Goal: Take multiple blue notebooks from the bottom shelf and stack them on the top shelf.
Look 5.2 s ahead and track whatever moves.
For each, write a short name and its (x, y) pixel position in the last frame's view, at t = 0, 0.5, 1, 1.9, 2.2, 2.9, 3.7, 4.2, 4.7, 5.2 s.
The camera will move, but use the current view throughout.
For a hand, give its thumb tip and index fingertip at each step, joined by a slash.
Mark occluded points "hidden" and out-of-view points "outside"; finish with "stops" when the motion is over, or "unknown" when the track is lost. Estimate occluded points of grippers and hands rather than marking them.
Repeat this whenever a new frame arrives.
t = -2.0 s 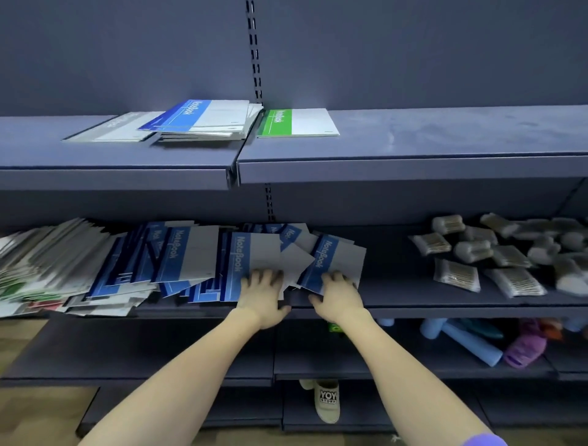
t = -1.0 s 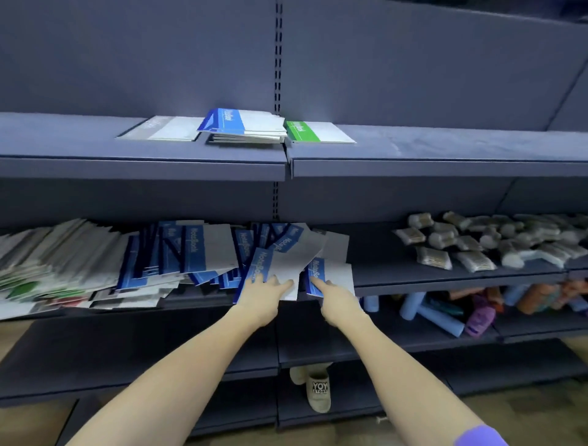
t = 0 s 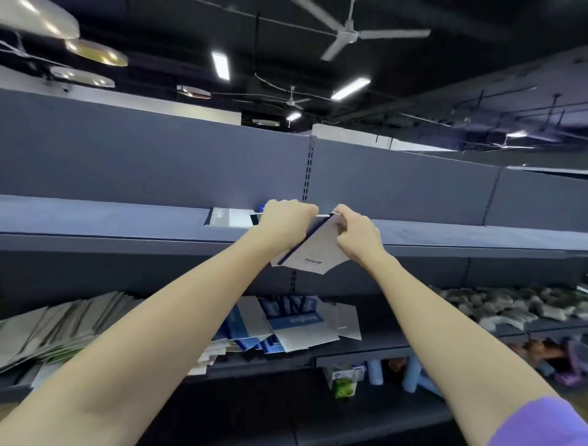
blue and white notebook: (289, 239) (285, 157) (270, 182) (290, 212) stops
blue and white notebook: (317, 246) (322, 165) (293, 211) hidden hidden hidden hidden hidden hidden hidden
blue and white notebook: (302, 331) (302, 331) (302, 331) (302, 331) (302, 331) (303, 329) (305, 327) (294, 331) (302, 339) (299, 344)
blue and white notebook: hidden hidden hidden hidden hidden hidden (329, 308) (337, 321) (342, 333) (342, 346)
left hand: (293, 215)/(307, 214) (280, 158)/(297, 150) (259, 185)/(270, 174) (309, 221)/(306, 227) (326, 227)/(319, 232) (331, 326)/(331, 319) (295, 352)/(306, 332) (314, 356)/(302, 338) (305, 375)/(310, 339) (296, 365)/(311, 348)
right hand: (351, 235)/(334, 219) (351, 170)/(338, 158) (294, 221)/(287, 217) (335, 231)/(327, 225) (348, 233)/(344, 227) (353, 330)/(354, 318) (335, 343)/(331, 326) (334, 346)/(335, 335) (343, 368)/(332, 340) (345, 374)/(333, 352)

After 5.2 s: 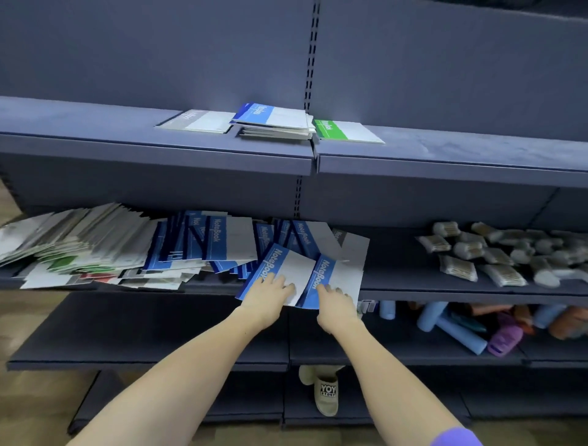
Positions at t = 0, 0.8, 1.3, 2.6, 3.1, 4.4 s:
blue and white notebook: (277, 275) (239, 210) (205, 28) (236, 77) (275, 114) (281, 115)
blue and white notebook: (331, 283) (279, 219) (287, 39) (270, 110) hidden hidden
left hand: (269, 296)/(292, 280) (231, 194)/(240, 194) (188, 25)/(205, 3) (208, 75)/(218, 54) (295, 119)/(292, 124) (286, 212)/(291, 214)
right hand: (327, 312)/(320, 287) (318, 221)/(300, 218) (324, 57)/(302, 38) (253, 113)/(270, 120) (332, 124)/(331, 120) (323, 208)/(328, 201)

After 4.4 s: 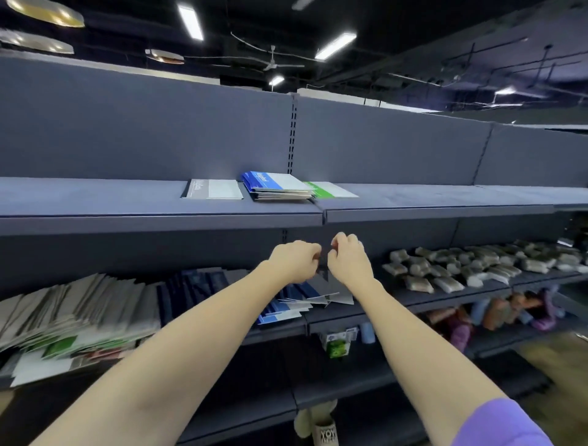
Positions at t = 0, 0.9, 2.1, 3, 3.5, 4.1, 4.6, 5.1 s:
blue and white notebook: hidden (183, 293) (168, 304) (159, 326) (216, 328) (215, 203) (205, 180) (210, 189)
blue and white notebook: hidden (202, 292) (191, 300) (177, 317) (226, 320) (253, 205) (245, 145) (204, 146)
left hand: (313, 257)/(314, 258) (192, 320)/(191, 300) (180, 335)/(178, 322) (157, 360)/(165, 343) (186, 342)/(208, 333) (177, 230)/(215, 208) (165, 187)/(194, 176) (194, 193)/(200, 190)
right hand: (335, 250)/(336, 245) (229, 315)/(230, 299) (218, 325)/(204, 309) (203, 333)/(194, 323) (259, 326)/(248, 324) (302, 238)/(285, 219) (284, 181)/(267, 157) (237, 175)/(219, 151)

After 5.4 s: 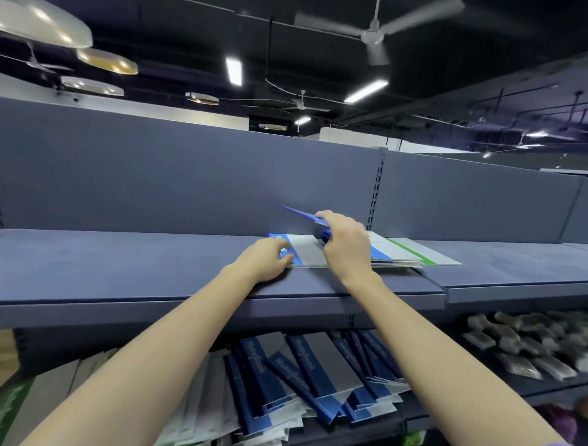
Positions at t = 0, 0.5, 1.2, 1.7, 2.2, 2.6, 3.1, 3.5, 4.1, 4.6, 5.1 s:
blue and white notebook: (300, 250) (311, 234) (345, 205) (369, 243) stops
blue and white notebook: (312, 218) (329, 221) (368, 243) hidden hidden hidden hidden hidden hidden hidden hidden
blue and white notebook: (267, 363) (267, 363) (267, 363) (267, 363) (267, 363) (267, 363) (267, 363) (267, 363) (267, 363) (262, 366) (257, 389)
blue and white notebook: (323, 364) (323, 364) (323, 364) (323, 364) (323, 364) (323, 364) (323, 364) (323, 364) (323, 364) (317, 359) (315, 388)
blue and white notebook: (305, 383) (305, 383) (305, 383) (305, 383) (305, 383) (305, 383) (305, 383) (305, 383) (305, 383) (305, 383) (282, 388)
left hand: (289, 255)/(289, 248) (280, 245)/(281, 245) (321, 212)/(335, 203) (386, 252)/(374, 260) (404, 269)/(397, 269) (411, 348)/(404, 336) (287, 439)/(282, 409) (275, 431)/(270, 397) (286, 402)/(272, 379) (279, 441)/(272, 419) outside/(261, 423)
right hand: (340, 240)/(321, 215) (364, 246)/(345, 219) (363, 246)/(361, 245) (425, 261)/(410, 252) (437, 279)/(426, 266) (440, 336)/(436, 328) (354, 441)/(348, 411) (324, 431)/(321, 403) (306, 410)/(306, 370) (307, 412)/(301, 375) (317, 436)/(309, 412)

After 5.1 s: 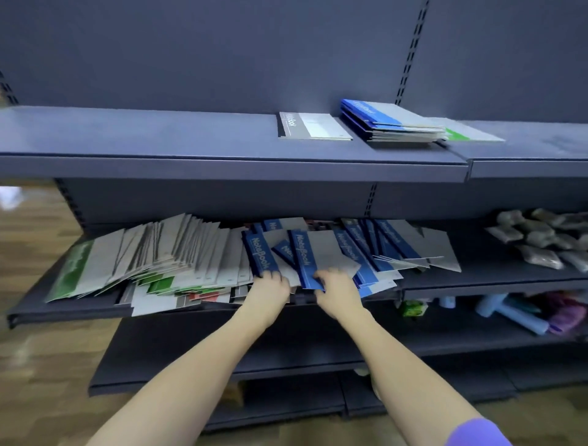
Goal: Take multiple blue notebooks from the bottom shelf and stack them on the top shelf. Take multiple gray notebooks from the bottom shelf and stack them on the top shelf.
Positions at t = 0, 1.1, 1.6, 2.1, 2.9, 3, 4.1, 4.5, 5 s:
blue and white notebook: (270, 257) (339, 194) (393, 95) (342, 29) (388, 107) (392, 111) stops
blue and white notebook: (322, 258) (387, 185) (467, 79) (385, 108) hidden hidden hidden hidden hidden
blue and white notebook: (290, 256) (314, 268) (314, 268) (314, 268) (314, 268) (314, 268) (314, 268) (314, 269) (310, 263)
left hand: (266, 296)/(272, 280) (305, 172)/(325, 169) (359, 43)/(372, 41) (304, 35)/(324, 10) (393, 111)/(398, 113) (405, 120)/(395, 131) (372, 260)/(376, 253) (324, 302)/(319, 280) (342, 303)/(323, 273)
right hand: (319, 291)/(314, 275) (419, 193)/(412, 181) (516, 65)/(511, 38) (427, 123)/(407, 107) (457, 130)/(457, 118) (457, 132)/(455, 117) (407, 269)/(408, 253) (348, 296)/(359, 269) (349, 290)/(356, 271)

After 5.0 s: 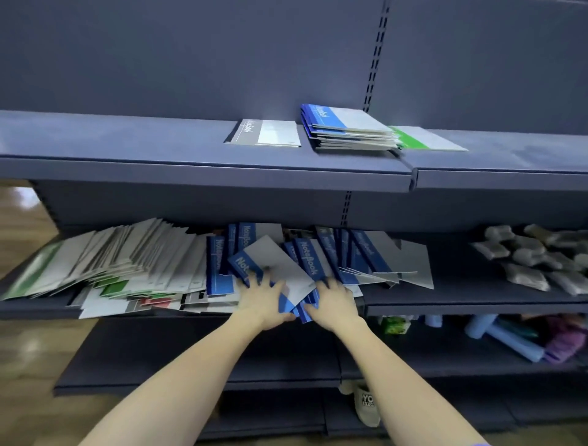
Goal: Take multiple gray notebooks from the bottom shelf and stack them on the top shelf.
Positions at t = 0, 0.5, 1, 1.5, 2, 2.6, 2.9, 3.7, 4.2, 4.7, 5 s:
blue and white notebook: (271, 272) (271, 274) (266, 280) (263, 281) (256, 281) (246, 279) (244, 278) (243, 273) (251, 267) (268, 250) (270, 255)
blue and white notebook: (314, 262) (313, 266) (316, 273) (314, 273) (298, 263) (279, 274) (276, 271) (257, 302) (259, 295) (275, 274) (269, 280)
blue and white notebook: hidden hidden hidden hidden (311, 278) (311, 278) (308, 278) (301, 278) (305, 285) (303, 305) (311, 312)
left hand: (295, 316)/(281, 283) (289, 316)/(278, 279) (257, 316)/(270, 282) (253, 313)/(270, 285) (239, 315)/(246, 285) (227, 311)/(232, 288) (218, 310)/(222, 281) (207, 311)/(228, 275) (227, 289)/(231, 276) (242, 265)/(249, 251) (241, 272)/(255, 254)
right hand: (305, 302)/(317, 283) (308, 307)/(315, 287) (314, 312)/(319, 295) (320, 307)/(315, 285) (310, 307)/(304, 283) (282, 285)/(289, 288) (286, 272)/(289, 276) (272, 301)/(281, 293) (270, 296)/(285, 284) (284, 275)/(295, 266) (280, 288)/(290, 283)

